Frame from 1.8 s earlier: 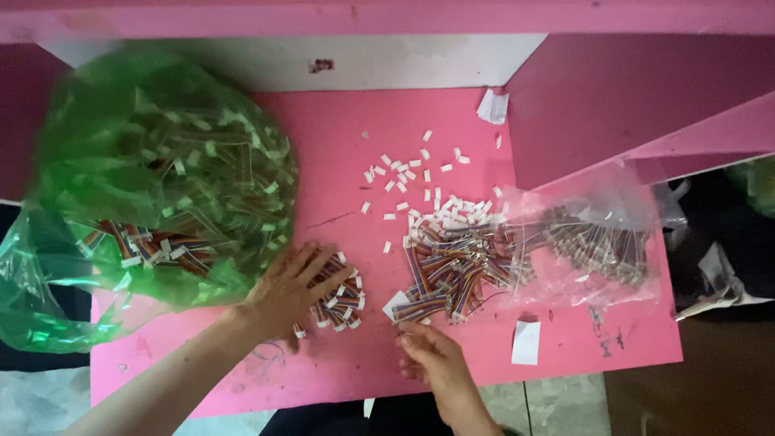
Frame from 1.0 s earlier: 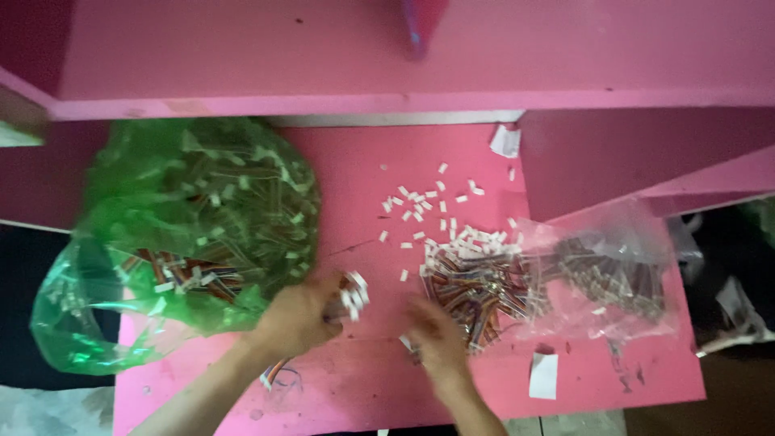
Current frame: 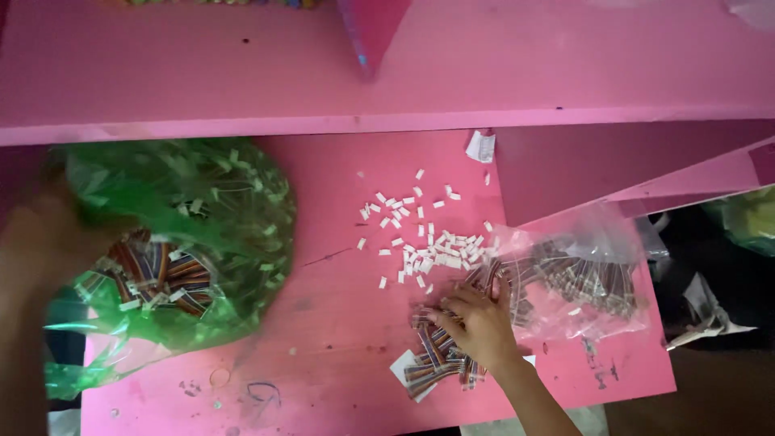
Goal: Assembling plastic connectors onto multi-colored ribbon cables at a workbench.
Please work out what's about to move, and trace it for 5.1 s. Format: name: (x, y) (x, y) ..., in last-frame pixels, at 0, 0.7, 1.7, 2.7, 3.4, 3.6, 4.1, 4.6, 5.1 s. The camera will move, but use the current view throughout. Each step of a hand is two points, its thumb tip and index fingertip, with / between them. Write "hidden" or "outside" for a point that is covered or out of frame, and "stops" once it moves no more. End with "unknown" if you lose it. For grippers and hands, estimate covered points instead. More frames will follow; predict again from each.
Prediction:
green plastic bag of cables: (170, 248) (187, 248) stops
pile of multi-colored ribbon cables: (458, 335) (493, 319) stops
handful of white plastic connectors: (448, 252) (433, 254) (477, 244) hidden (439, 347) (439, 346) (430, 367) (453, 373) (458, 374)
multi-colored ribbon cable: hidden hidden (434, 343) (402, 302) (389, 330) (388, 337) (385, 342) (388, 356) (389, 353)
left hand: (137, 226)/(80, 160) (212, 296)/(210, 279) (426, 371)/(435, 353) (405, 314)/(412, 308) (406, 331)/(413, 337) (399, 343)/(407, 349) (397, 346)/(407, 357) (400, 353)/(398, 367) (399, 348)/(396, 364)
right hand: (432, 318)/(443, 305) (397, 253)/(430, 226) (487, 212)/(483, 219) (401, 340)/(397, 338) (433, 308)/(406, 302) (435, 323)/(416, 313) (421, 338)/(409, 324) (428, 344)/(415, 336) (426, 344)/(416, 336)

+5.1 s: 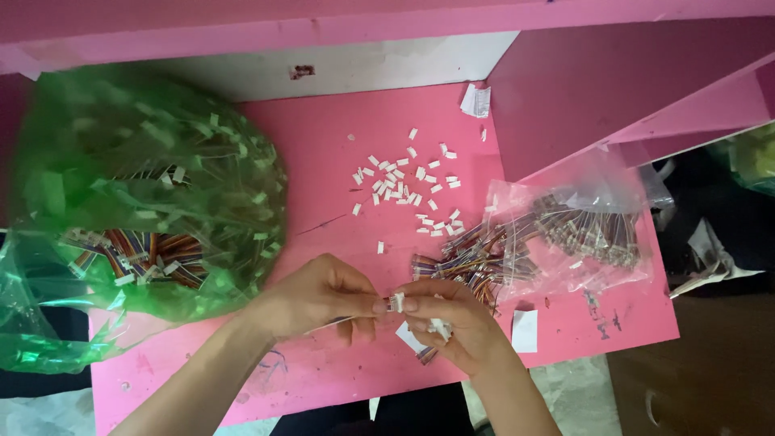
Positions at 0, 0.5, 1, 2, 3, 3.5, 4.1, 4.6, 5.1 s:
handful of white plastic connectors: (440, 328) (426, 302) (424, 304) (421, 296) (428, 347) (437, 332) (449, 310) (435, 322) (441, 324)
multi-colored ribbon cable: (367, 310) (367, 293) (363, 292) (365, 289) (313, 299) stops
multi-colored ribbon cable: hidden hidden hidden hidden (409, 285) (396, 305) (385, 296) (383, 294) (380, 300)
left hand: (380, 306)/(379, 323) (386, 304)/(372, 314) (367, 304)/(369, 313) (376, 299)/(374, 304) (401, 318)/(401, 294) (398, 279)/(414, 282) (399, 299)/(413, 302) (396, 302)/(409, 303) (392, 301)/(395, 311)
right hand: (410, 303)/(400, 296) (395, 304)/(393, 295) (391, 305)/(389, 294) (397, 300)/(394, 291) (412, 317)/(400, 319) (427, 321)/(420, 329) (440, 283)/(426, 280) (425, 289)/(410, 278) (423, 295)/(413, 284)

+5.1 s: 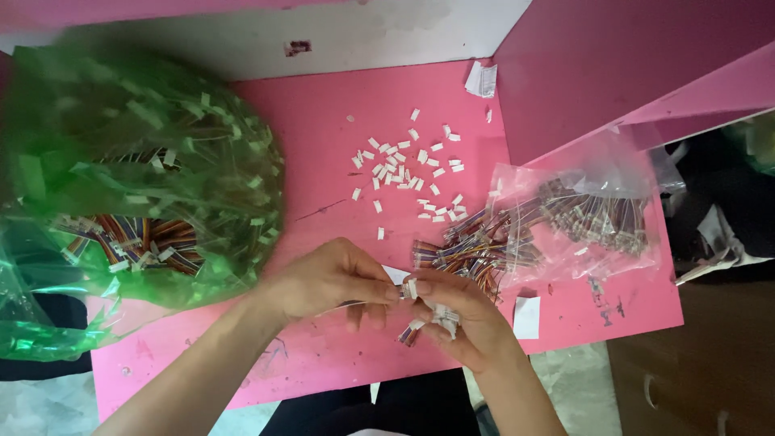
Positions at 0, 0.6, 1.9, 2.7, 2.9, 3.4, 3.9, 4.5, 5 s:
handful of white plastic connectors: (443, 319) (445, 319) (425, 288) (418, 289) (433, 294) (469, 297) (437, 325) (437, 322) (436, 302)
multi-colored ribbon cable: (378, 297) (376, 294) (379, 277) (370, 275) (367, 269) (322, 286) stops
multi-colored ribbon cable: hidden hidden hidden (411, 328) (411, 328) (412, 315) (410, 260) (390, 281) (394, 314)
left hand: (392, 295)/(395, 306) (389, 296)/(389, 308) (381, 295)/(379, 301) (377, 287)/(376, 289) (370, 279)/(372, 274) (403, 332)/(406, 320) (402, 272)/(412, 272) (396, 251)/(409, 261) (417, 287)/(428, 301)
right hand: (425, 288)/(415, 277) (419, 288)/(408, 281) (402, 288)/(398, 280) (395, 289)/(393, 283) (420, 279)/(415, 272) (473, 260)/(453, 274) (419, 291)/(409, 299) (423, 288)/(411, 286) (425, 262)/(418, 277)

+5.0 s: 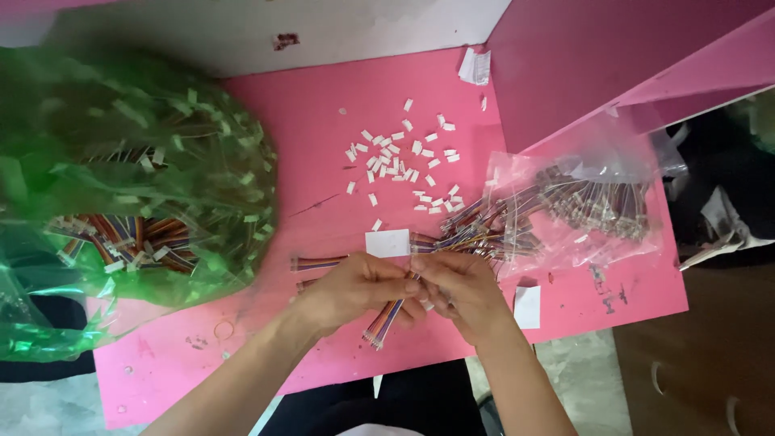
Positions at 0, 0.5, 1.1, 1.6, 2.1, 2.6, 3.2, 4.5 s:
handful of white plastic connectors: (434, 299) (428, 301) (440, 295) (434, 305) (440, 311) (445, 312) (447, 316) (424, 294)
multi-colored ribbon cable: (390, 312) (383, 289) (370, 305) (383, 288) (380, 292) (367, 302) (374, 293) (374, 280)
left hand: (413, 285)/(424, 298) (401, 276)/(414, 276) (393, 286)/(408, 292) (399, 289)/(411, 295) (400, 298)/(410, 307) (392, 294)/(396, 305) (395, 296)/(396, 304) (379, 288)/(378, 303)
right hand: (422, 259)/(415, 274) (419, 264)/(410, 273) (433, 266)/(418, 260) (420, 267)/(411, 273) (417, 276)/(402, 274) (426, 289)/(414, 281) (422, 290)/(416, 276) (407, 295)/(403, 280)

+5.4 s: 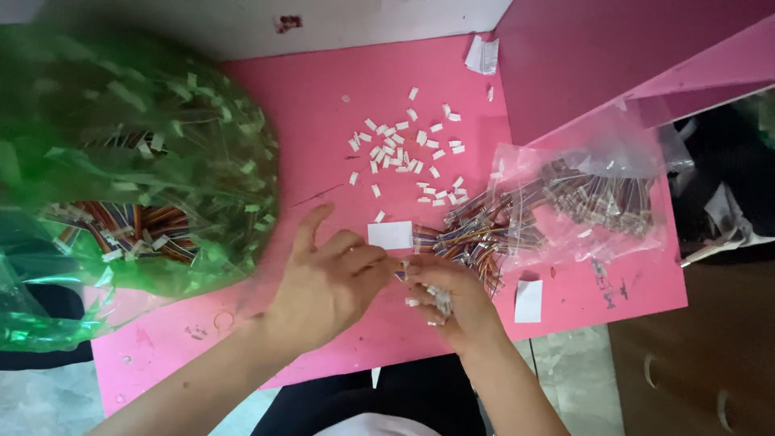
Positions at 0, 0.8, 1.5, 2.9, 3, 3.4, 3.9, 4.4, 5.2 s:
handful of white plastic connectors: (438, 300) (435, 295) (440, 301) (438, 303) (436, 306) (436, 304) (430, 286) (465, 312) (438, 328)
multi-colored ribbon cable: (390, 270) (393, 266) (384, 274) (391, 266) (390, 268) (384, 273) (377, 276) (338, 266) (308, 266)
multi-colored ribbon cable: hidden hidden hidden hidden hidden hidden hidden (438, 269) (412, 266)
left hand: (380, 281)/(389, 264) (395, 289)/(401, 274) (389, 286)/(390, 282) (387, 281)/(383, 278) (388, 283)/(389, 277) (392, 285)/(388, 277) (379, 280)/(373, 283) (345, 266)/(341, 266) (405, 286)/(417, 286)
right hand: (415, 272)/(414, 265) (418, 264)/(415, 262) (417, 270)/(406, 262) (416, 270)/(411, 261) (413, 271)/(409, 263) (414, 277)/(410, 264) (412, 288)/(406, 272) (454, 278)/(450, 274) (421, 295)/(419, 297)

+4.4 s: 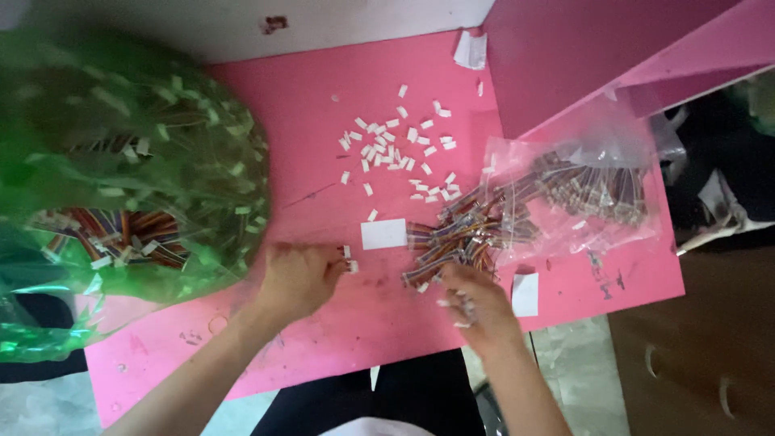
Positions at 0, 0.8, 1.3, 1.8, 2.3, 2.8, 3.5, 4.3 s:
handful of white plastic connectors: (464, 309) (437, 325) (450, 297) (448, 295) (429, 297) (443, 308) (460, 314) (466, 318)
multi-colored ribbon cable: (333, 265) (302, 267) stops
multi-colored ribbon cable: (436, 266) (409, 264) (388, 299) (377, 296) (384, 268) (386, 262) (383, 296) (388, 293)
left hand: (342, 266)/(339, 266) (402, 284)/(415, 284) (406, 268)/(415, 282) (396, 274)/(407, 276) (403, 271)/(410, 274) (398, 264)/(409, 268) (397, 294)/(398, 309) (403, 300)/(402, 313)
right hand: (452, 275)/(448, 271) (419, 292)/(417, 295) (433, 257)/(417, 261) (445, 269)/(430, 253) (421, 268)/(414, 247) (424, 274)/(406, 273) (428, 285)/(413, 274) (434, 296)/(423, 284)

